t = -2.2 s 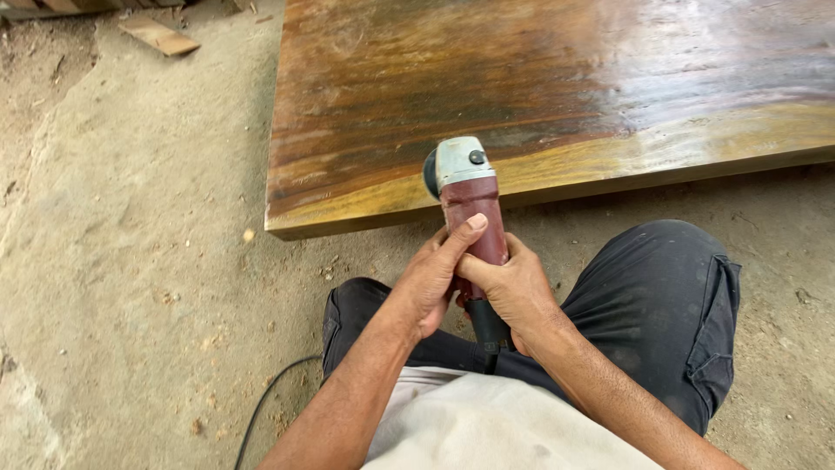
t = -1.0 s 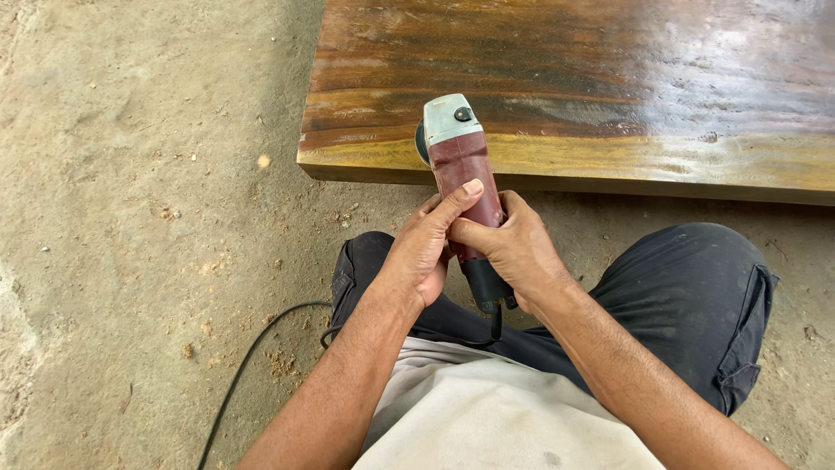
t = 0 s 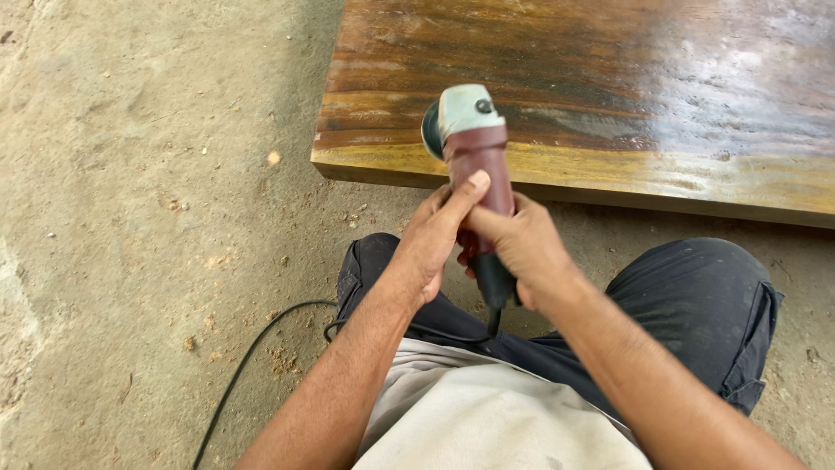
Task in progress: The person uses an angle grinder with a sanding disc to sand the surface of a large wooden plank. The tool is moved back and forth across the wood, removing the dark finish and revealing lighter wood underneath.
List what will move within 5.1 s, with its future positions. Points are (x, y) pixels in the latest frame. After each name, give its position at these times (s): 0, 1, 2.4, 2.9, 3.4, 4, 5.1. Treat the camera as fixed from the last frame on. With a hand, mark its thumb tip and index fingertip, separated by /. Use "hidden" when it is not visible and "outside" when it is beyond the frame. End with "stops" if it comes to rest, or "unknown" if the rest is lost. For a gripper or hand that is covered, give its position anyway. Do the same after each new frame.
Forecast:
maroon corded angle grinder: (480, 185) (566, 10) (469, 187) (457, 180) (387, 164) (372, 172) (382, 173)
left hand: (474, 180)/(488, 197) (539, 131)/(520, 107) (502, 314)/(479, 268) (430, 201)/(464, 201) (404, 172)/(413, 178) (388, 178)/(398, 184) (395, 180)/(411, 185)
right hand: (458, 210)/(472, 206) (540, 2)/(537, 24) (443, 223)/(457, 212) (431, 202)/(449, 202) (367, 191)/(390, 191) (353, 199)/(378, 200) (367, 200)/(386, 202)

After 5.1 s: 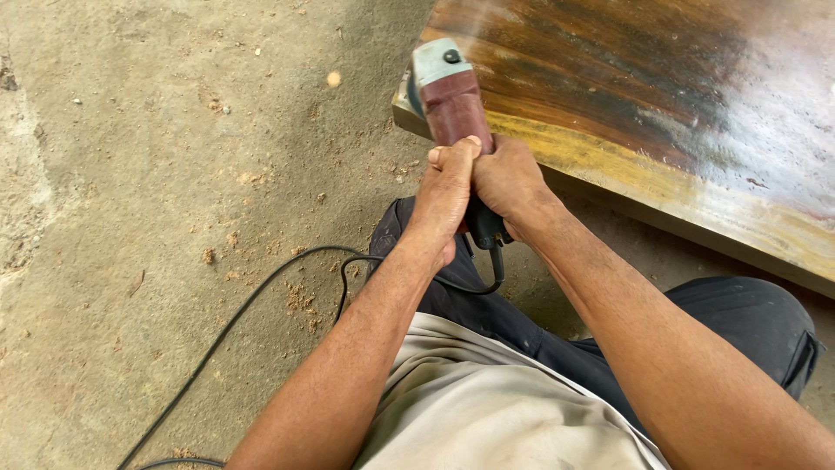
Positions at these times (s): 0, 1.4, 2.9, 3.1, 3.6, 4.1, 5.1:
maroon corded angle grinder: (461, 133) (474, 134) (505, 119) (482, 119) (539, 146) (530, 152) (570, 151)
left hand: (472, 141)/(480, 152) (487, 142)/(491, 158) (514, 123)/(516, 138) (492, 123)/(499, 139) (552, 153)/(550, 168) (542, 163)/(541, 173) (585, 166)/(579, 175)
right hand: (443, 154)/(455, 162) (463, 154)/(469, 160) (487, 133)/(495, 142) (473, 140)/(476, 145) (529, 162)/(527, 170) (509, 170)/(519, 182) (564, 171)/(559, 176)

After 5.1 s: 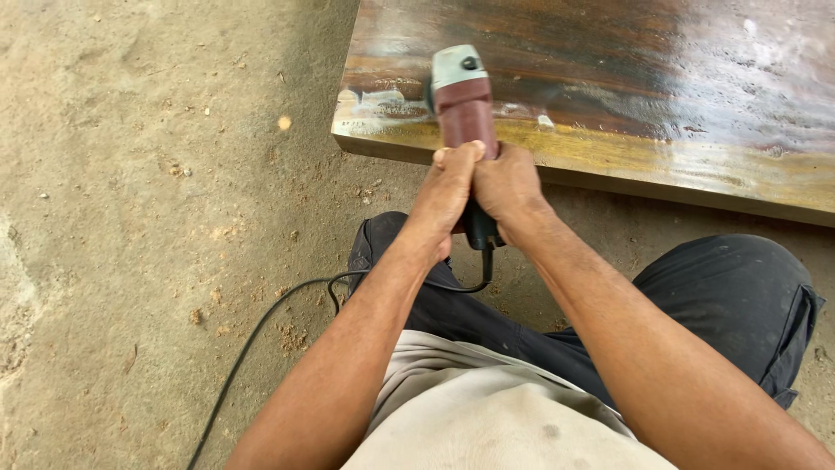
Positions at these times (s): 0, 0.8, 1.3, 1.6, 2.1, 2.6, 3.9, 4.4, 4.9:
maroon corded angle grinder: (468, 137) (552, 139) (461, 119) (394, 124) (589, 141) (573, 134) (585, 162) (474, 158) (486, 138)
left hand: (480, 149)/(485, 158) (561, 152)/(553, 163) (466, 129)/(475, 137) (400, 135)/(412, 142) (595, 152)/(591, 168) (579, 143)/(569, 156) (596, 172)/(596, 187) (479, 166)/(488, 175) (495, 149)/(500, 159)
right hand: (465, 157)/(467, 162) (528, 152)/(536, 165) (451, 139)/(461, 146) (388, 147)/(402, 153) (572, 152)/(570, 162) (551, 144)/(556, 158) (566, 174)/(566, 183) (457, 172)/(466, 181) (488, 162)/(483, 169)

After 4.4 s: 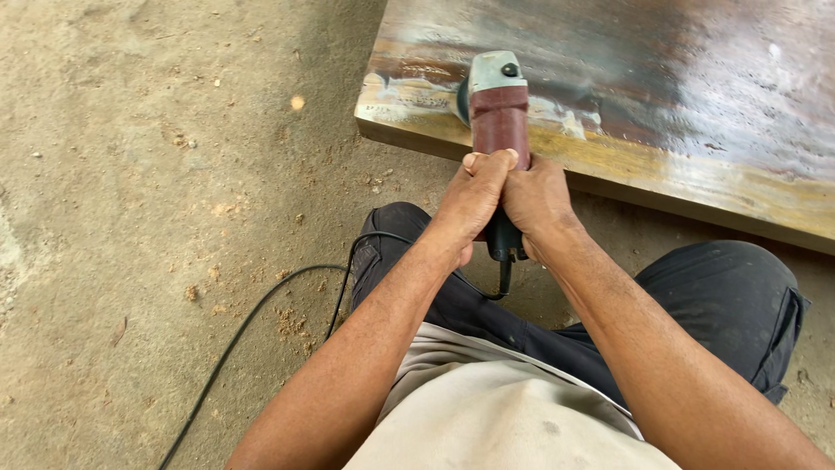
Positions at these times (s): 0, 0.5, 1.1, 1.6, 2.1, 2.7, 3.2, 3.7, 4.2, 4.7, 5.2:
maroon corded angle grinder: (501, 146) (514, 129) (581, 116) (523, 105) (489, 101) (450, 87) (419, 82) (408, 62) (408, 67) (443, 74) (427, 47)
left hand: (508, 155)/(511, 165) (524, 139)/(524, 151) (593, 124)/(588, 144) (536, 113)/(528, 129) (500, 107)/(497, 123) (462, 95)/(465, 109) (430, 87)/(434, 101) (420, 66)/(429, 82) (422, 74)/(429, 89) (453, 78)/(463, 95) (438, 55)/(443, 72)
right hand: (484, 159)/(490, 169) (513, 153)/(506, 160) (564, 127)/(563, 140) (510, 118)/(510, 126) (479, 117)/(485, 127) (444, 108)/(451, 120) (413, 104)/(421, 113) (403, 83)/(413, 95) (402, 89)/(413, 102) (435, 94)/(443, 104) (426, 72)/(433, 82)

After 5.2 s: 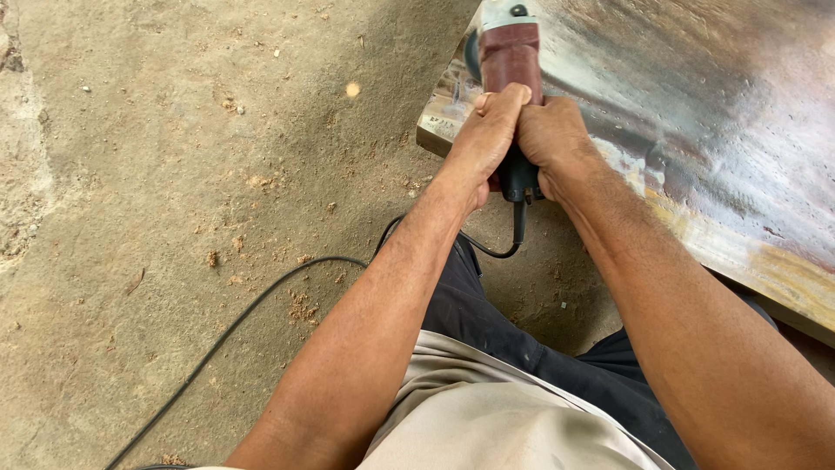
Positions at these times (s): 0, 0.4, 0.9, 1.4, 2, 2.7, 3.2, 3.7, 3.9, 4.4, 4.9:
maroon corded angle grinder: (511, 86) (492, 101) (539, 111) (527, 128) (499, 126) (652, 168) (606, 147) (557, 148) (664, 185) (647, 174) (545, 146)
left hand: (525, 96)/(519, 112) (507, 112)/(502, 127) (552, 121)/(542, 135) (540, 141)/(535, 159) (517, 136)/(512, 151) (664, 181)/(663, 204) (620, 155)/(613, 173) (568, 159)/(561, 172) (678, 199)/(673, 218) (660, 184)/(658, 206) (560, 160)/(554, 171)
right hand: (507, 109)/(508, 119) (485, 127)/(487, 136) (528, 130)/(528, 141) (519, 153)/(522, 162) (499, 147)/(497, 158) (639, 179)/(630, 188) (594, 160)/(591, 171) (550, 169)/(549, 183) (650, 195)/(639, 203) (630, 181)/(624, 191) (541, 169)/(538, 176)

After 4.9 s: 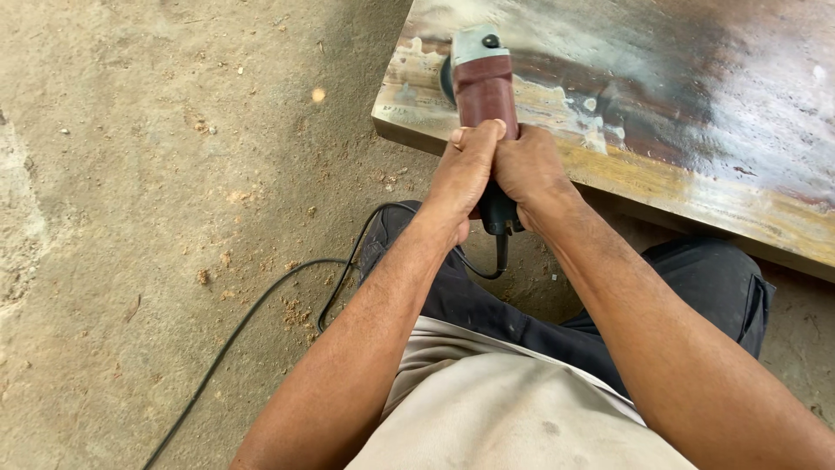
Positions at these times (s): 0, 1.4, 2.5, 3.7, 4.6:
maroon corded angle grinder: (489, 117) (531, 96) (659, 132) (502, 60) (438, 26)
left hand: (503, 129)/(503, 142) (541, 102)/(542, 126) (676, 141)/(668, 161) (515, 67)/(512, 84) (455, 39)/(456, 52)
right hand: (488, 141)/(489, 149) (523, 114)/(522, 127) (643, 142)/(635, 159) (490, 76)/(497, 93) (440, 60)/(448, 72)

